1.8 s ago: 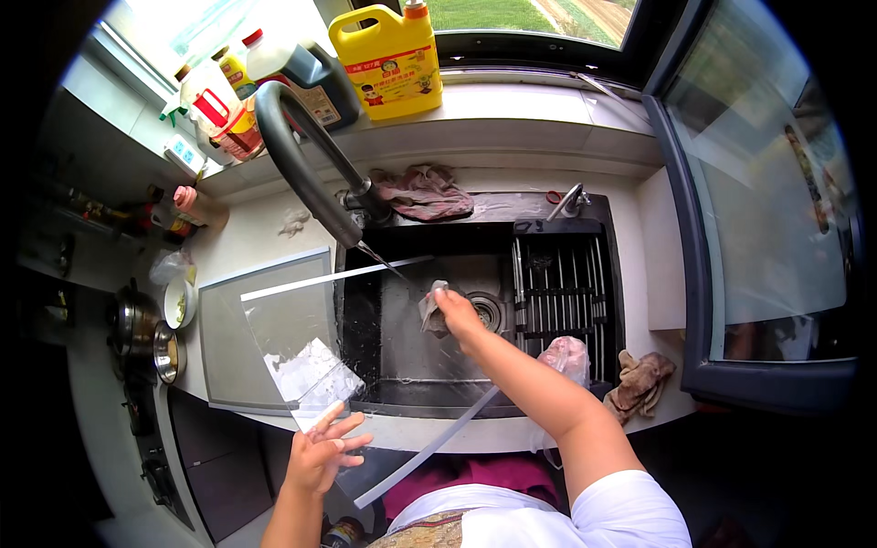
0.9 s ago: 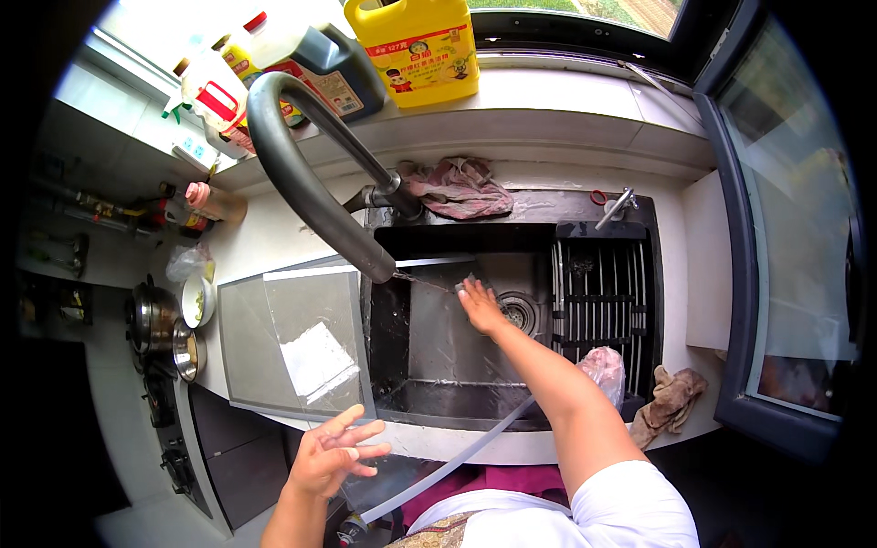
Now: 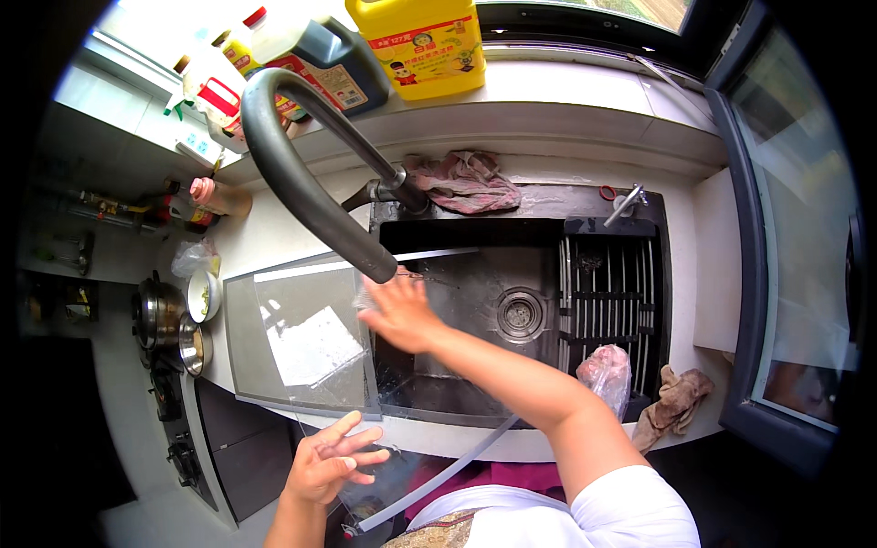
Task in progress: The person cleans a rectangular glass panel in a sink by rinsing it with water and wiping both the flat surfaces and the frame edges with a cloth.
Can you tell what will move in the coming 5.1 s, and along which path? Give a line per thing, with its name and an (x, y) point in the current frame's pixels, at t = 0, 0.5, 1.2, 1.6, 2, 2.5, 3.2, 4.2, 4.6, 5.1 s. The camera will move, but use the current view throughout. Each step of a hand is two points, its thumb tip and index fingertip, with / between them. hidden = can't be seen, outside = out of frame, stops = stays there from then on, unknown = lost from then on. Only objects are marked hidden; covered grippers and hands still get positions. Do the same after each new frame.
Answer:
clear glass panel with gray edge strips: (386, 363) (386, 366) (360, 378) (337, 376) (354, 374) (353, 378) (347, 417) (301, 437) (312, 429) (353, 386)
small gray scrubbing cloth: (316, 334) (316, 344) (375, 405) (476, 349) (391, 395) (422, 428) (486, 431) (433, 433) (397, 429) (561, 343)
left hand: (352, 464)/(357, 415) (349, 463)/(355, 414) (303, 476)/(309, 429) (295, 481)/(304, 433) (300, 482)/(308, 435) (285, 487)/(299, 441) (213, 457)/(252, 433) (218, 458)/(217, 434) (207, 446)/(210, 433) (205, 447)/(209, 432)

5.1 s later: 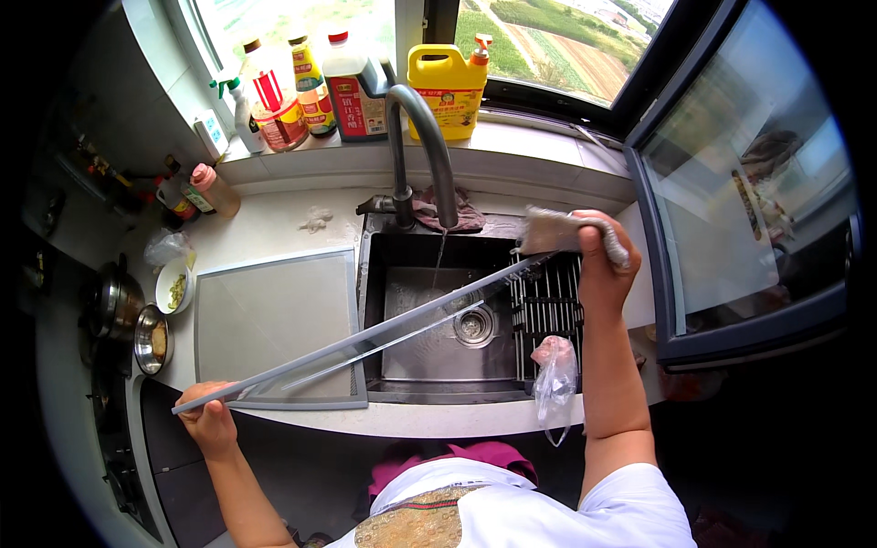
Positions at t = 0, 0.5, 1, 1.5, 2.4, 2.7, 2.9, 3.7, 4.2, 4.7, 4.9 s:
clear glass panel with gray edge strips: (384, 336) (393, 340) (380, 353) (263, 347) (373, 301) (359, 310) (349, 326) (359, 338) (435, 340) (485, 331) (502, 320)
small gray scrubbing cloth: (565, 232) (544, 294) (548, 301) stops
left hand: (213, 406)/(216, 394) (218, 409)/(218, 400) (209, 418)/(208, 403) (121, 453)/(122, 447) (226, 271)/(229, 288) (214, 261)/(215, 280) (203, 259)/(204, 274) (227, 308)/(236, 274) (316, 319)/(319, 300) (376, 289)/(379, 282) (388, 278)/(387, 276)
right hand: (581, 229)/(579, 217) (526, 301)/(555, 263) (514, 304)/(521, 306) (352, 272)/(386, 279) (480, 237)/(489, 257) (456, 253)/(469, 275) (442, 265)/(455, 289) (458, 290)/(479, 317) (544, 307)/(552, 330) (602, 325)/(600, 345) (621, 308)/(620, 325)

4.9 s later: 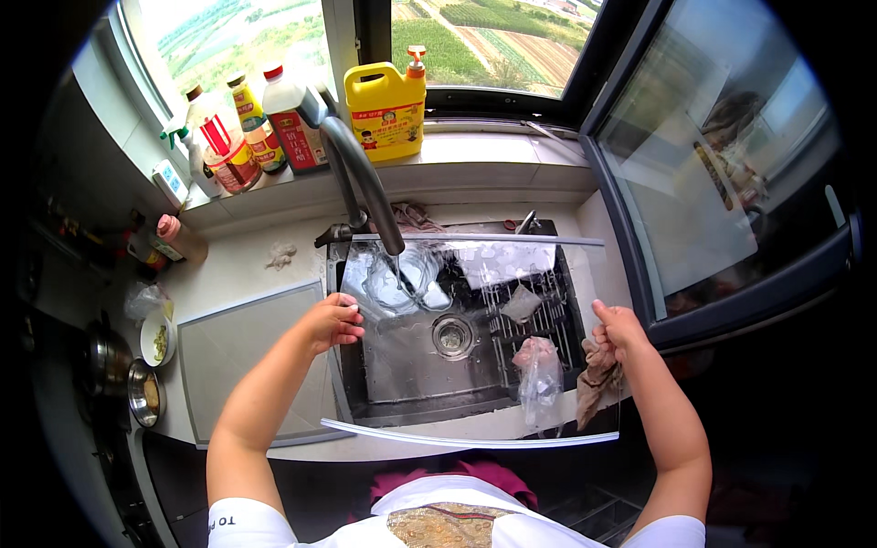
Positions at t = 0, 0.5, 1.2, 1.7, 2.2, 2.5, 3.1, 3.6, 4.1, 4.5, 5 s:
clear glass panel with gray edge strips: (473, 332) (508, 325) (519, 319) (528, 303) (514, 303) (520, 292) (483, 279) (429, 278) (360, 281) (329, 299) (271, 320)
left hand: (355, 306)/(354, 304) (391, 310)/(383, 318) (397, 279)/(395, 316) (411, 240)/(398, 272) (370, 261)/(387, 235) (383, 247)/(395, 247) (352, 247)/(349, 268) (285, 265)/(292, 285) (224, 249)/(226, 272) (196, 254)/(193, 278) (148, 250)/(139, 279)
right hand: (595, 301)/(597, 317) (628, 279)/(634, 288) (653, 280)/(659, 291) (668, 279)/(676, 291) (680, 265)/(684, 275) (679, 262)/(682, 272) (639, 230)/(646, 240) (553, 218)/(559, 227) (487, 236)/(488, 244) (448, 262)/(447, 271) (394, 286)/(393, 296)

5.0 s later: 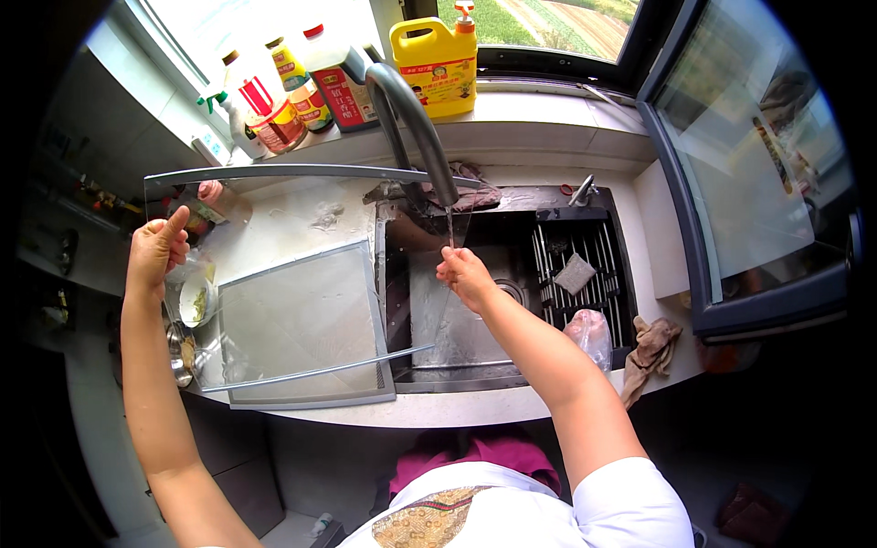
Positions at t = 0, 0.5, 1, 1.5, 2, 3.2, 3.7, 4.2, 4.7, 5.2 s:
clear glass panel with gray edge strips: (312, 277) (269, 290) (310, 321) (335, 331) (449, 314) (450, 239) (373, 271) (299, 297) (261, 322) (321, 355)
left hand: (184, 208)/(173, 237) (152, 202)/(136, 232) (190, 257)/(185, 283) (209, 282)/(211, 303) (325, 260)/(326, 281) (305, 169)/(293, 192) (228, 187)/(213, 214) (166, 240)/(157, 264) (117, 322)/(122, 337) (154, 401)/(143, 382)
right hand: (445, 246)/(443, 257) (405, 249)/(407, 258) (435, 254)/(444, 265) (446, 254)/(462, 271) (569, 237)/(584, 251) (580, 201)/(579, 211) (492, 234)/(493, 246) (426, 241)/(430, 252) (410, 271)/(414, 278) (561, 283)/(501, 291)

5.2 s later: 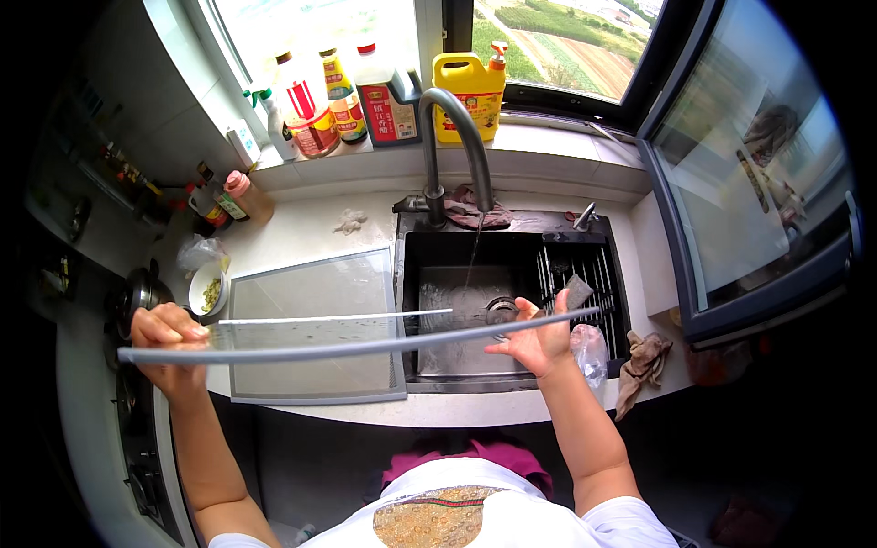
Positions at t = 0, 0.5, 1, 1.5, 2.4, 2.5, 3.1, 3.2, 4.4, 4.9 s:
clear glass panel with gray edge strips: (363, 332) (429, 335) (453, 328) (463, 318) (528, 293) (528, 291) (478, 264) (461, 266) (354, 299) (363, 340)
left hand: (192, 353)/(174, 339) (280, 377)/(260, 342) (267, 388)/(278, 348) (332, 379)/(332, 347) (409, 327)/(420, 336) (408, 327)/(419, 335) (348, 306)/(358, 313) (331, 302)/(340, 309) (222, 318)/(224, 331) (244, 383)/(252, 354)
right hand: (566, 291)/(513, 297) (590, 345)/(551, 328) (600, 356)/(573, 312) (593, 364)/(582, 310) (639, 330)/(636, 314) (638, 326)/(635, 313) (576, 282)/(579, 281) (559, 286)/(561, 285) (463, 315)/(468, 321) (481, 319)/(491, 337)

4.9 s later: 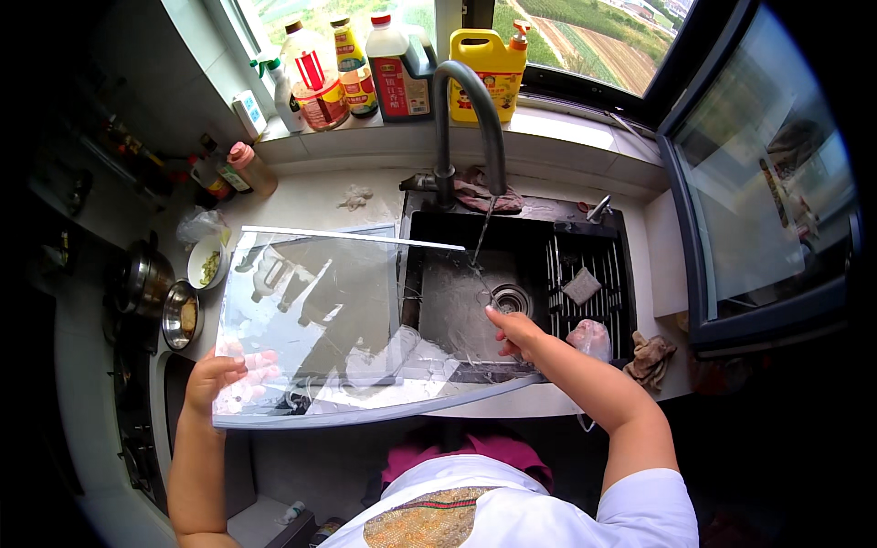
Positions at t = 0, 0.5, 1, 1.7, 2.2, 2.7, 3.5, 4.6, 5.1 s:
clear glass panel with gray edge strips: (363, 322) (375, 338) (336, 331) (357, 340) (402, 333) (427, 341) (398, 343) (405, 349) (365, 357)
left hand: (237, 361)/(248, 331) (275, 402)/(284, 353) (257, 415)/(264, 364) (260, 395)/(271, 345) (262, 340)/(289, 302) (294, 350)/(318, 312) (279, 397)/(289, 339) (313, 444)/(307, 374) (294, 457)/(282, 380)
right hand: (486, 307)/(494, 326) (491, 317)/(499, 334) (406, 211)/(397, 193) (490, 317)/(500, 307) (524, 347)/(522, 358) (536, 351)/(532, 364) (520, 348)/(517, 352) (401, 276)/(416, 252) (452, 273)/(463, 266)

